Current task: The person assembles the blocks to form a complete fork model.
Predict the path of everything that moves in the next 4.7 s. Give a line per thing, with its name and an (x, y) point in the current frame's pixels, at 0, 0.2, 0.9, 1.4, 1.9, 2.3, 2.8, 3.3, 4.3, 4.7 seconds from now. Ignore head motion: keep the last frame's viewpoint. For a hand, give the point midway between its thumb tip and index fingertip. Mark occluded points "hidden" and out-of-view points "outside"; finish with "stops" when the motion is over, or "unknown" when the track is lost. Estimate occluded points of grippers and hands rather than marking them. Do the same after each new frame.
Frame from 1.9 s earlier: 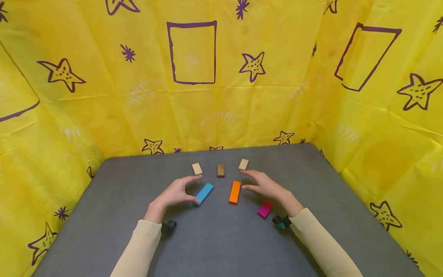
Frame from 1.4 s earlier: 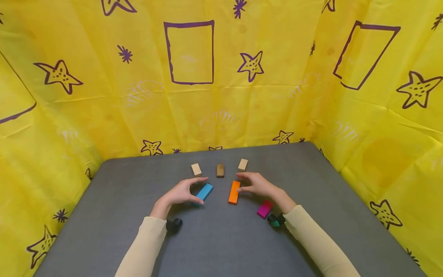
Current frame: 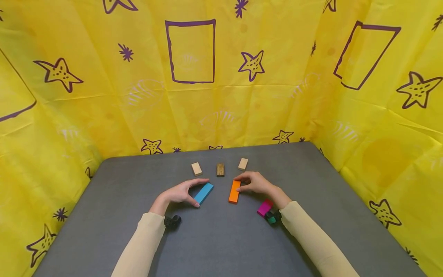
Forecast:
long light blue block: (203, 194) (203, 194) (203, 195) (203, 195) (204, 196) (205, 196) (206, 197) (207, 198) (210, 200) (211, 201)
left hand: (201, 194) (201, 194) (202, 194) (202, 195) (202, 195) (203, 195) (205, 196) (207, 197) (209, 200) (210, 201)

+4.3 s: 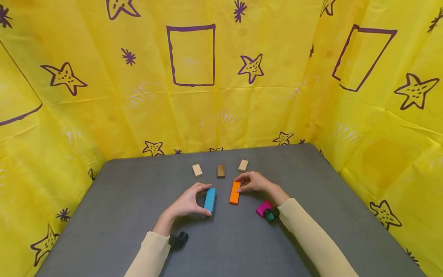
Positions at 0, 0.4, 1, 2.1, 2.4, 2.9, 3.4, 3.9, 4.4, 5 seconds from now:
long light blue block: (210, 201) (211, 201) (213, 202) (215, 206) (218, 207) (219, 207) stops
left hand: (209, 201) (210, 202) (212, 203) (216, 207) (218, 207) (219, 208) (221, 209) unknown

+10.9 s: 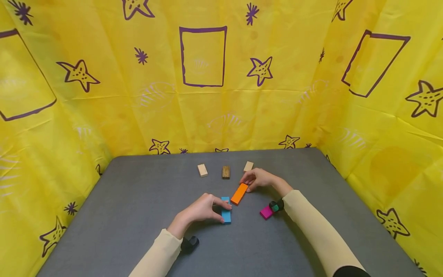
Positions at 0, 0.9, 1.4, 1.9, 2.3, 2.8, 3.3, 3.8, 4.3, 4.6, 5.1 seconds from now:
long orange block: (239, 194) (240, 192) (240, 189) (238, 187) (235, 187) (231, 187) (228, 188) (225, 189) (224, 190) stops
right hand: (241, 189) (246, 189) (247, 187) (245, 187) (242, 188) (239, 188) (235, 189) (233, 190) (232, 192) stops

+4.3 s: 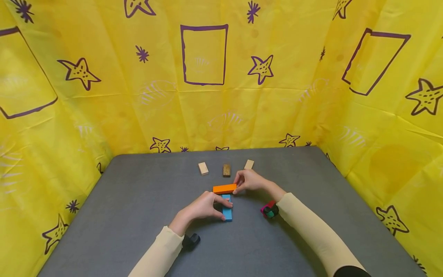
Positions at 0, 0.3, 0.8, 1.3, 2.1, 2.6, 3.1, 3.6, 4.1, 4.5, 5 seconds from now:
right hand: (233, 190) (232, 191) (232, 192) (231, 193) (231, 194) (231, 193) (231, 193) (231, 193) (231, 193) (233, 192) (243, 186)

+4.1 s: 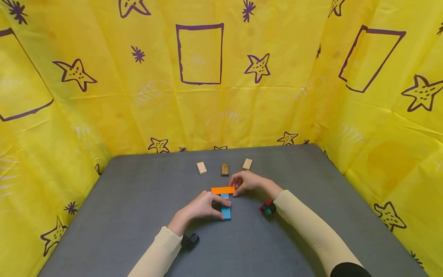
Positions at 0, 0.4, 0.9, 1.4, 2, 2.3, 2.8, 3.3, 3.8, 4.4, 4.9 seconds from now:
right hand: (229, 192) (231, 191) (241, 185) (250, 184) (264, 192) (268, 197) (268, 203) (265, 202) (262, 200) (261, 203) (266, 205)

